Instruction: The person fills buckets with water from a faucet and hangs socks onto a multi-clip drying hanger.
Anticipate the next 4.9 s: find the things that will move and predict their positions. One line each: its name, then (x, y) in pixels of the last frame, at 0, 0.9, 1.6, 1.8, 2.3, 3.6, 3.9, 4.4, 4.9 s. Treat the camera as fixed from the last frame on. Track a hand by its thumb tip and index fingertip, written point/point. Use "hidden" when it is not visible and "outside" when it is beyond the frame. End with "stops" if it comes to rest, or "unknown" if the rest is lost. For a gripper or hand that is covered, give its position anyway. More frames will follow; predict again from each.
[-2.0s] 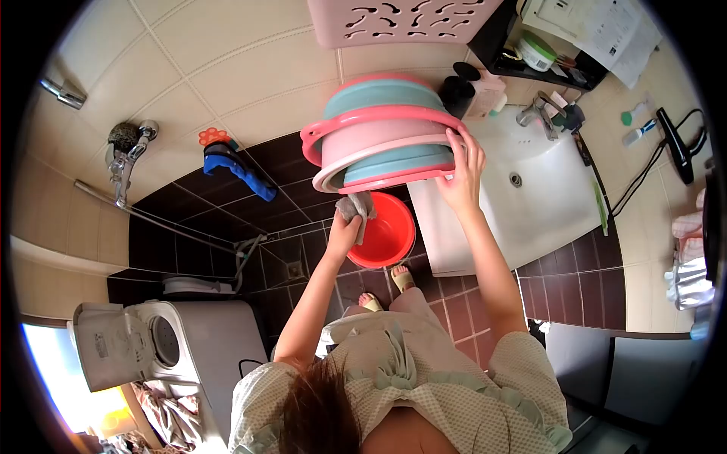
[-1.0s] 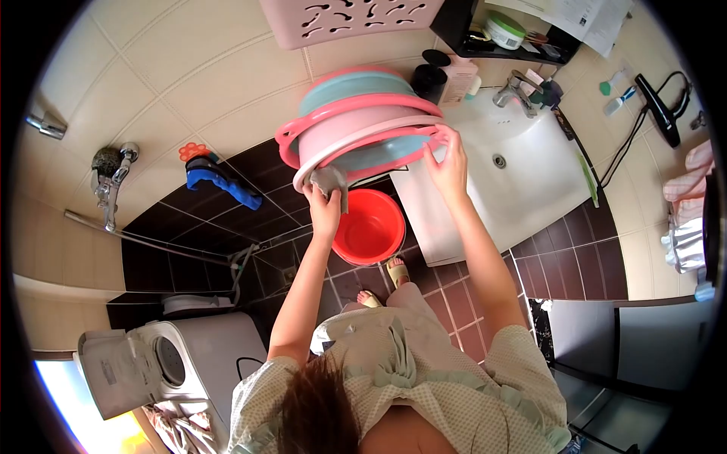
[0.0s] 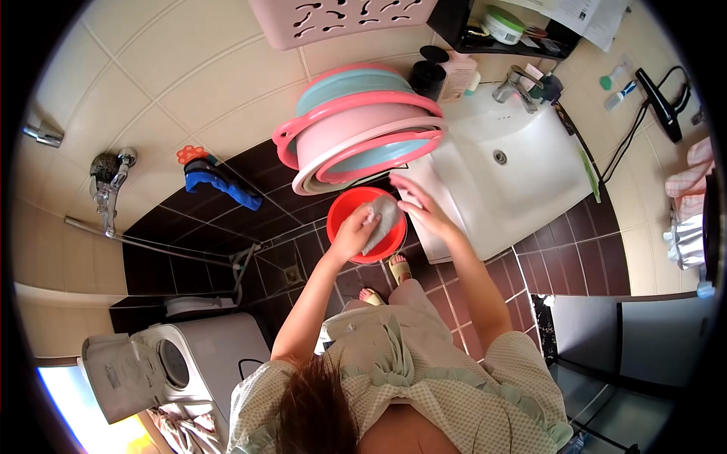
gray cleaning cloth: (381, 219) (423, 163) (398, 115) (399, 115) (404, 116) (410, 127) stops
left hand: (377, 221)/(380, 208) (386, 185)/(385, 173) (376, 143)/(373, 143) (381, 136)/(376, 139) (393, 153)/(367, 149) (402, 278)/(400, 270) (406, 286)/(405, 279) (396, 295)/(392, 290) (372, 295)/(370, 291)
right hand: (402, 202)/(396, 179) (457, 152)/(463, 147) (384, 76)/(383, 77) (382, 76)/(380, 79) (420, 81)/(407, 65) (448, 277)/(448, 261) (444, 280)/(441, 268) (406, 275)/(403, 270) (387, 255)/(381, 252)

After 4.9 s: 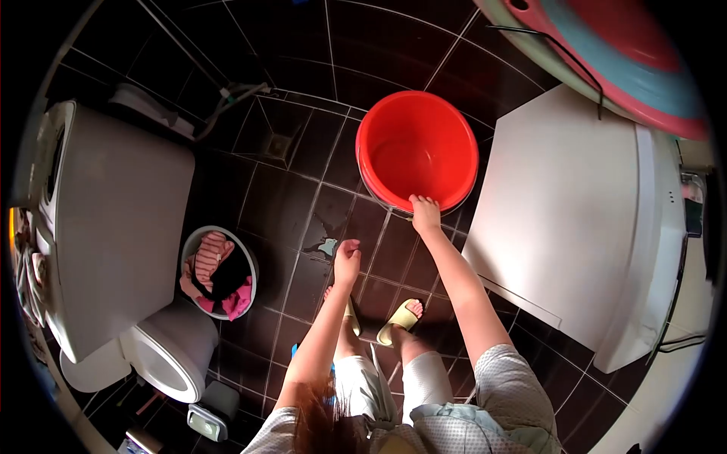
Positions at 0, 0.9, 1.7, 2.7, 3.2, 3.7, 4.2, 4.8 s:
red-orange plastic bucket: (417, 152) (383, 232) (385, 245) (258, 251) (312, 162) (223, 102) (219, 96) (219, 115)
left hand: (356, 250)/(357, 242) (336, 258)/(319, 246) (335, 273)/(323, 263) (214, 301)/(216, 286) (285, 277)/(292, 258) (254, 242)/(271, 228) (243, 223)/(255, 212) (204, 177)/(189, 176)
right hand: (416, 213)/(414, 202) (412, 270)/(435, 258) (430, 279)/(439, 275) (339, 255)/(345, 222) (89, 150)/(131, 103) (83, 122)/(108, 91) (122, 82)/(140, 64) (272, 113)/(283, 96)

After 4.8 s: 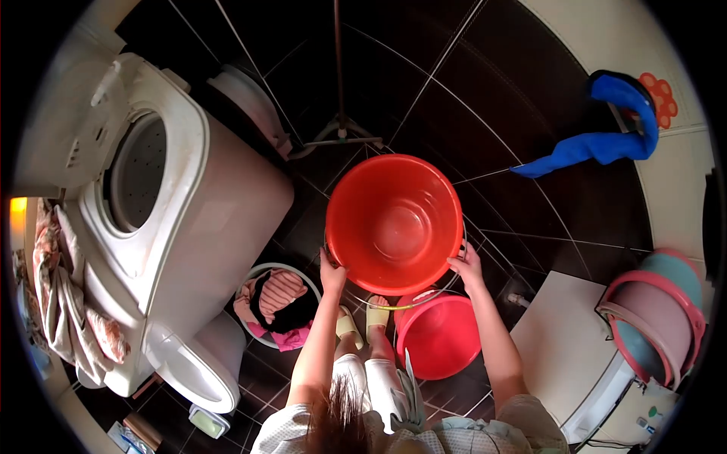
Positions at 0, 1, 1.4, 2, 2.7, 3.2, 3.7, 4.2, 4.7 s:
red-orange plastic bucket: (394, 225) (381, 180) stops
left hand: (347, 264)/(320, 247) (344, 208)/(324, 191) (340, 236)/(325, 213) (409, 331)/(449, 233) unknown
right hand: (449, 258)/(456, 238) (420, 212)/(443, 199) (411, 245)/(434, 219) unknown

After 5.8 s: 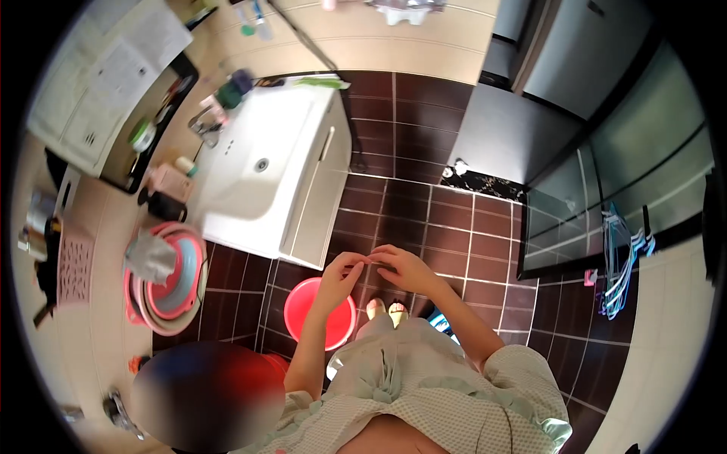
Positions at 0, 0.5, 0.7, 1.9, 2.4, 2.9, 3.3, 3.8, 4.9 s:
black socks: hidden hidden (445, 335) (445, 335) (447, 334) (454, 339) (464, 339) (498, 342) (514, 231)
left hand: (360, 265)/(366, 261) (419, 223)/(424, 221) (447, 238)/(453, 236) (434, 324)/(436, 324) (445, 329)/(448, 327) (460, 332)/(456, 335) (470, 336)/(468, 334) (499, 348)/(505, 338) (516, 212)/(516, 215)
right hand: (382, 272)/(372, 260) (464, 257)/(465, 245) (490, 285)/(493, 275) (441, 341)/(442, 340) (445, 336)/(453, 339) (454, 345)/(458, 343) (456, 349)/(463, 345) (505, 348)/(509, 348) (542, 230)/(544, 229)

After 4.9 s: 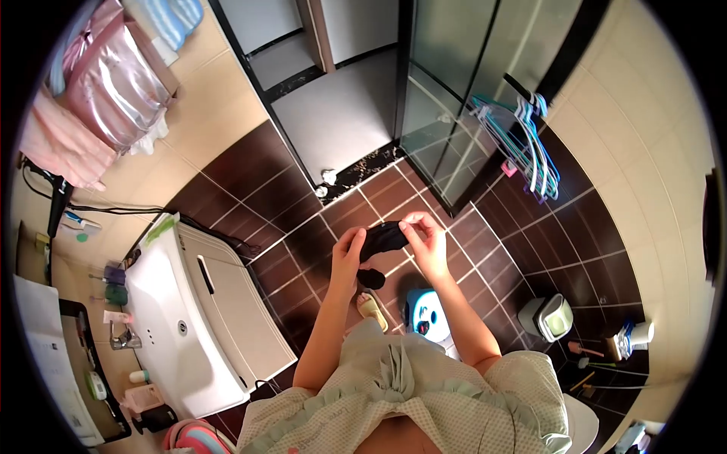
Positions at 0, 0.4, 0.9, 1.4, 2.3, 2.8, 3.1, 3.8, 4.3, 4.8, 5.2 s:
black socks: (383, 241) (341, 166) (366, 96) (346, 67) (284, 36) (275, 31) (270, 33) (253, 42) (241, 48) stops
left hand: (364, 232)/(369, 231) (331, 165)/(329, 157) (354, 98)/(354, 96) (350, 67)/(340, 58) (268, 43)/(271, 45) (264, 37)/(269, 37) (257, 39)/(262, 39) (246, 40)/(242, 43) (242, 70)/(242, 72) (234, 57)/(238, 55) (233, 66)/(234, 69)
right hand: (403, 224)/(405, 220) (362, 135)/(363, 133) (380, 67)/(378, 69) (342, 53)/(345, 50) (293, 18)/(291, 19) (279, 15)/(276, 18) (275, 14)/(272, 16) (253, 34)/(252, 38) (236, 34)/(234, 36) (241, 44)/(239, 46) (240, 42)/(238, 43)

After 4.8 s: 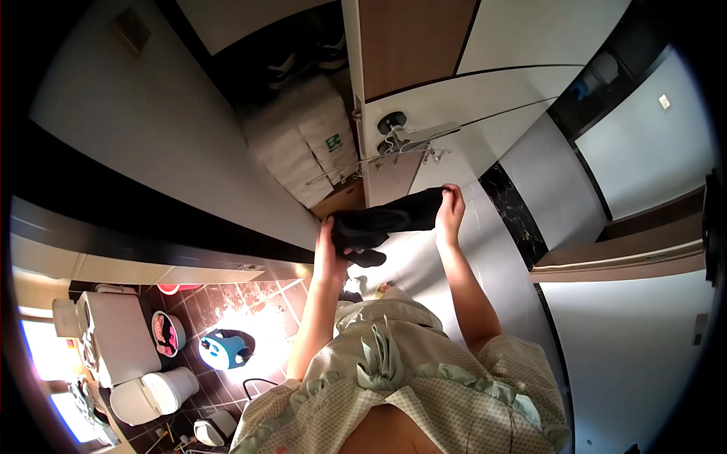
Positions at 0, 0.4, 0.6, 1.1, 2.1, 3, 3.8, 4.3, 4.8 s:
black socks: (384, 218) (380, 220) (375, 226) (379, 229) (371, 240) (282, 315) (362, 205) (362, 195) (348, 303)
metal multi-clip hanger: (389, 155) (389, 155) (389, 155) (389, 155) (389, 155) (389, 155) (389, 155) (389, 158) (372, 240)
left hand: (329, 216)/(340, 220) (318, 214)/(326, 214) (322, 212)/(333, 212) (380, 232)/(373, 230) (358, 234)/(349, 238) (249, 300)/(259, 307) (350, 179)/(336, 160) (347, 170)/(345, 170) (335, 279)/(335, 274)
right hand: (446, 191)/(442, 188) (444, 192)/(443, 186) (423, 209)/(420, 203) (390, 222)/(389, 219) (390, 206)/(390, 216) (284, 306)/(289, 300) (433, 159)/(433, 144) (432, 150)/(431, 143) (408, 216)/(402, 212)

